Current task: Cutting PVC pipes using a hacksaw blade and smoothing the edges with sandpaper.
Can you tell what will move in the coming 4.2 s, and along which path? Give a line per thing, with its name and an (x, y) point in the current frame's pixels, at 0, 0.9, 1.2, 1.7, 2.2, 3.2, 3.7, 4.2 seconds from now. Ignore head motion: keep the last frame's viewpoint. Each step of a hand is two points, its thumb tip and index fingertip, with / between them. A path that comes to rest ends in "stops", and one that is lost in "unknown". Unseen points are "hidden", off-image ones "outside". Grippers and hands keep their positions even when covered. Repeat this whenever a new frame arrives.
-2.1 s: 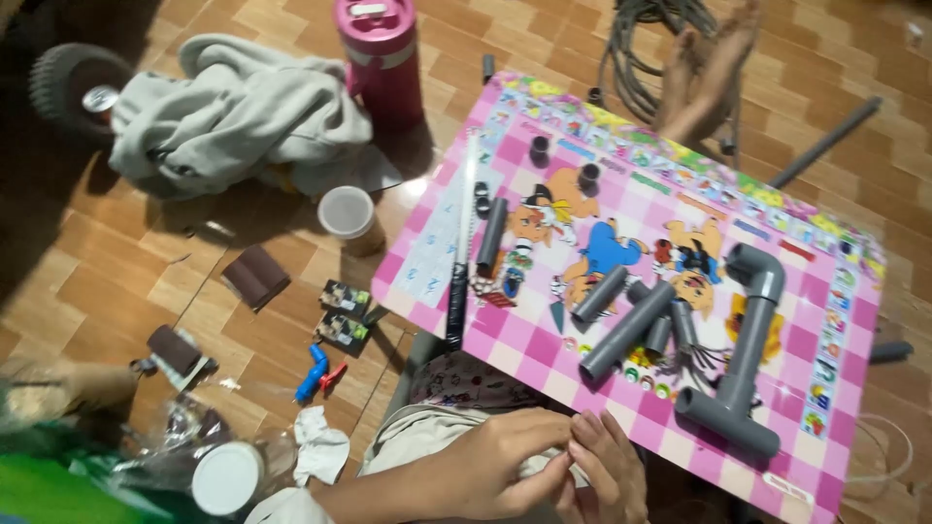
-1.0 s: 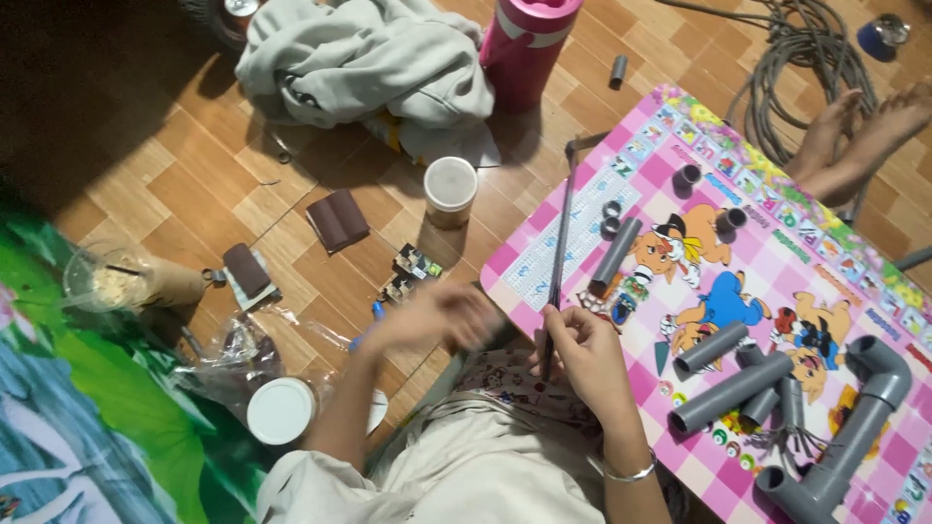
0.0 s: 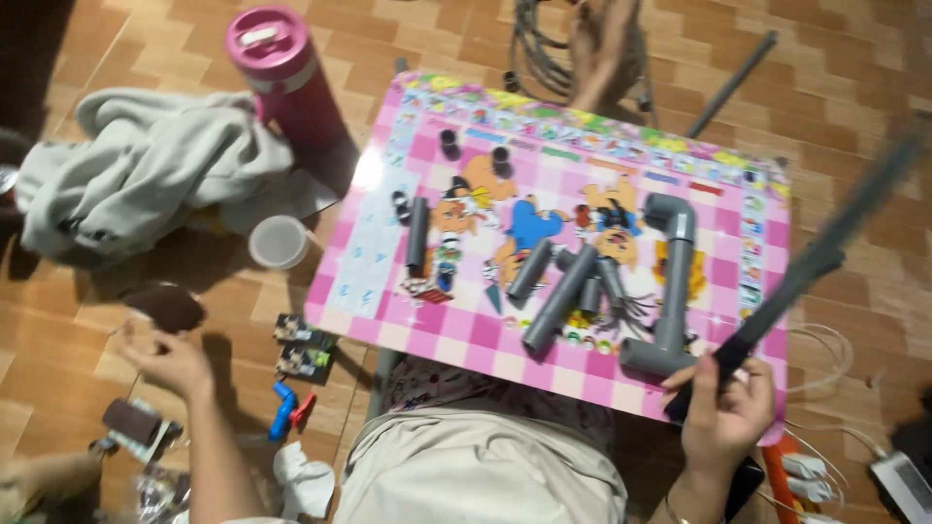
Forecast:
hacksaw blade with black taped handle: (798, 277) (816, 201) (797, 139) (762, 145) (863, 97) (623, 344) (683, 313) (653, 287)
brown sandpaper sheet: (165, 307) (479, 212) stops
gray PVC assembly with elbow and tee: (674, 291) (697, 234) (711, 185) (710, 164) (696, 155) stops
long gray PVC pipe piece: (561, 300) (561, 300) (561, 300) (561, 300) (550, 271) (444, 319) (534, 306) (536, 303)
medium gray PVC pipe piece: (529, 271) (529, 271) (529, 271) (529, 271) (529, 271) (558, 222) (618, 178) (628, 152)
gray PVC piece with frayed end: (613, 287) (613, 287) (613, 287) (613, 287) (613, 287) (613, 287) (677, 230) (685, 213)
short gray PVC pipe piece: (590, 295) (590, 295) (590, 295) (590, 295) (590, 295) (590, 295) (667, 244) (693, 241)
small gray PVC stub: (564, 258) (564, 258) (564, 258) (564, 258) (564, 258) (564, 258) (643, 180) (659, 146)
left hand: (155, 334)/(127, 323) (480, 285)/(474, 236) (481, 279)/(476, 233) (519, 318)/(518, 273) (535, 307)/(524, 261) (393, 335)/(382, 288) (502, 324)/(501, 297) (523, 319)/(524, 285)
right hand: (705, 360)/(724, 360) (735, 306)/(732, 296) (763, 243)/(755, 238) (757, 195)/(769, 186) (762, 226)/(748, 237) (662, 407)/(663, 388) (702, 394)/(704, 382) (674, 351)/(678, 340)

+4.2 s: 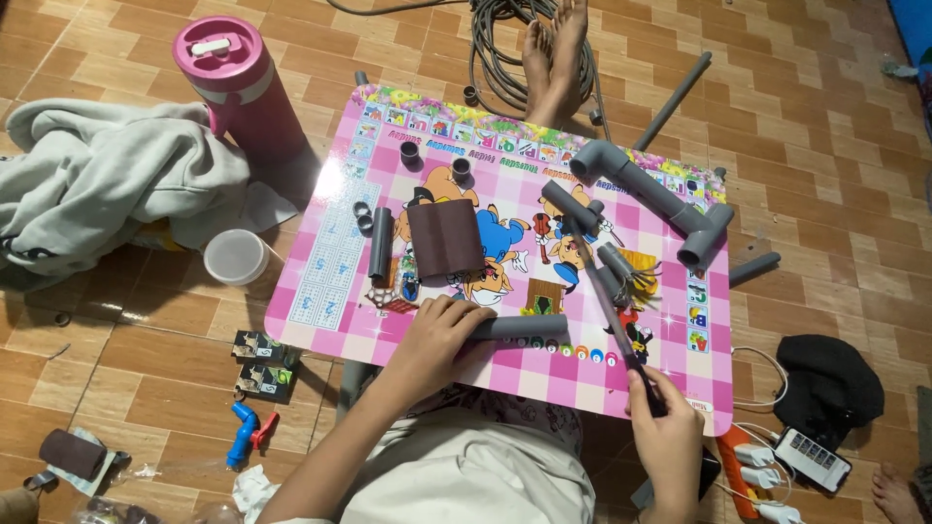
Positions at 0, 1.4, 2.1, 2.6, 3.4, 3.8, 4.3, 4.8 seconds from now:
hacksaw blade with black taped handle: (613, 317) (558, 323) (532, 322) (530, 322) (529, 315) (534, 337) (542, 356) (541, 355)
long gray PVC pipe piece: (502, 329) (476, 313) stops
left hand: (488, 344)/(491, 310) (497, 319)/(505, 289) (499, 319)/(498, 295) (498, 319)/(499, 291) (496, 315)/(497, 291) (498, 322)/(502, 296) (504, 321)/(503, 298) (504, 318)/(502, 296)
right hand: (634, 381)/(638, 371) (562, 426)/(571, 399) (548, 425)/(553, 397) (548, 432)/(553, 404) (539, 408)/(547, 416) (547, 431)/(553, 438) (558, 460)/(563, 454) (560, 466)/(567, 457)

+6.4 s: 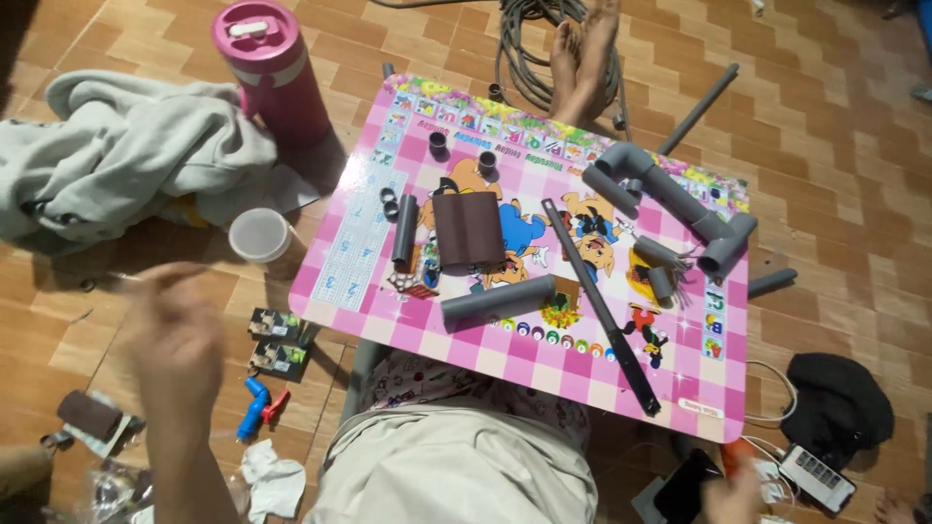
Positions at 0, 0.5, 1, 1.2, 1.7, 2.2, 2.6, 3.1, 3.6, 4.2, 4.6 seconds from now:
hacksaw blade with black taped handle: (600, 307) (600, 307) (600, 307) (600, 307) (588, 316) (599, 311) (544, 336) (568, 325) (562, 317) stops
long gray PVC pipe piece: (498, 303) (498, 303) (498, 303) (498, 303) (505, 323) (491, 308) (486, 308) (479, 315) (476, 322) stops
left hand: (192, 332)/(199, 307) (353, 318)/(326, 268) (349, 336)/(332, 287) (315, 365)/(304, 325) (499, 348)/(502, 315) (501, 316)/(497, 286) (485, 324)/(495, 294) (494, 322)/(508, 293) (544, 459)/(544, 449) (528, 454)/(543, 440) outside

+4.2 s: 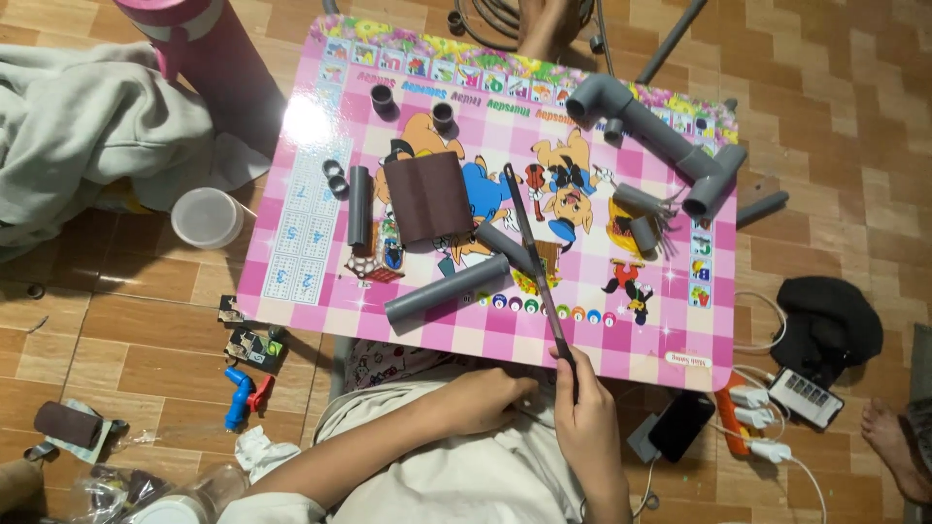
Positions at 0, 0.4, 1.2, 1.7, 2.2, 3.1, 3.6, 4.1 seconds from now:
hacksaw blade with black taped handle: (539, 274) (540, 270) (523, 288) (540, 294) (519, 297) (525, 317) (520, 311) (547, 284)
medium gray PVC pipe piece: (508, 250) (508, 250) (508, 250) (520, 231) (510, 239) stops
left hand: (514, 421)/(529, 405) (501, 515)/(530, 514) (478, 294)/(480, 258) (473, 290)/(482, 256) (481, 284)/(480, 255) (485, 280)/(482, 257) (483, 281)/(474, 255) (463, 280)/(470, 245)
right hand: (561, 368)/(555, 347) (563, 367)/(554, 346) (551, 390)/(547, 367) (569, 395)/(564, 371) (552, 401)/(546, 378) (554, 419)/(555, 407) (545, 412)/(547, 400) (578, 391)/(563, 382)

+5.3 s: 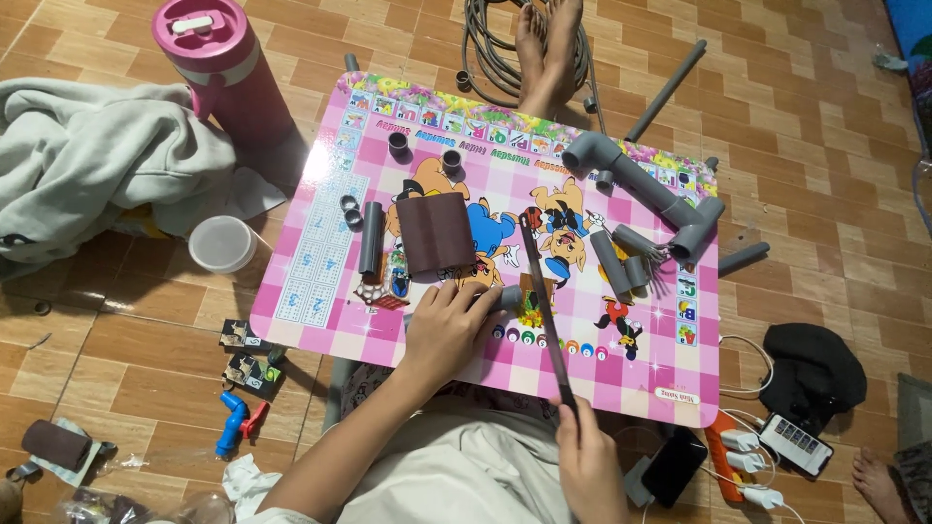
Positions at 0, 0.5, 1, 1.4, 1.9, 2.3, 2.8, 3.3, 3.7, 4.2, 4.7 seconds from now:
hacksaw blade with black taped handle: (549, 320) (527, 321) (529, 326) (524, 325) (524, 296) (533, 353) (522, 311) (520, 298) (531, 359) (521, 300) (525, 311)
left hand: (501, 309)/(495, 283) (496, 312)/(494, 285) (496, 313)/(495, 284) (494, 311)/(494, 284) (505, 323)/(502, 296) (504, 314)/(497, 287) (502, 317)/(500, 291) (501, 320)/(500, 295) (494, 310)/(493, 286) (501, 318)/(501, 294) (502, 326)/(508, 302)
right hand: (566, 416)/(553, 399) (547, 417)/(534, 407) (551, 426)/(539, 414) (543, 426)/(545, 408) (536, 386)/(543, 385) (551, 454)/(556, 440) (531, 409)/(541, 402) (532, 393)/(534, 398) (545, 452)/(552, 442) (527, 397)/(534, 396) (536, 408)/(542, 404)

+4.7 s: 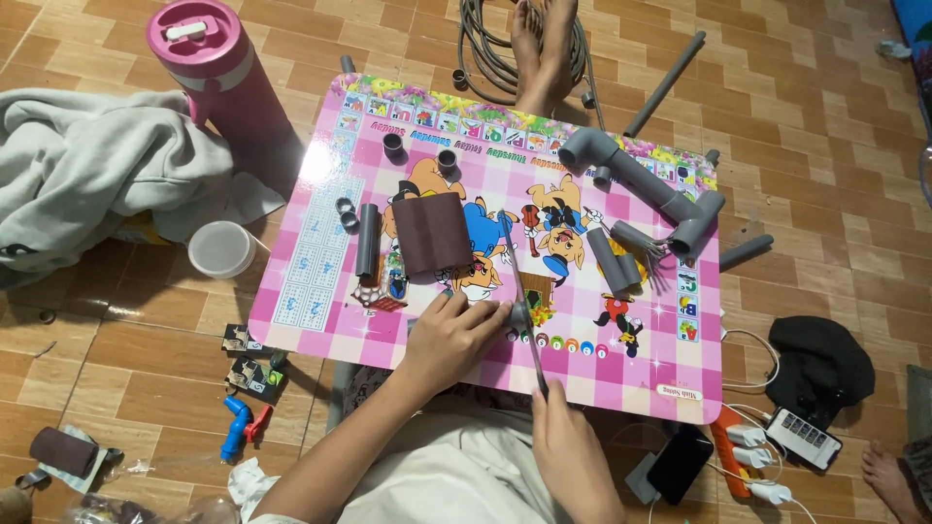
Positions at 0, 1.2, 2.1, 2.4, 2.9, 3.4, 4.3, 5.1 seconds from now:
hacksaw blade with black taped handle: (524, 309) (535, 372) (562, 313) (553, 315) (549, 314) (542, 313) (541, 339) (530, 335)
left hand: (500, 324)/(506, 299) (490, 306)/(491, 283) (507, 418)/(510, 413) (506, 465)/(508, 467) (503, 493)/(481, 499) (494, 511)/(513, 516) (493, 330)/(489, 298) (484, 325)/(487, 301)
right hand: (536, 406)/(542, 402) (553, 470)/(558, 451) (572, 421)/(554, 417) (565, 427)/(549, 421) (563, 428)/(542, 426) (558, 431)/(538, 427) (557, 432)/(544, 427) (550, 428)/(535, 426)

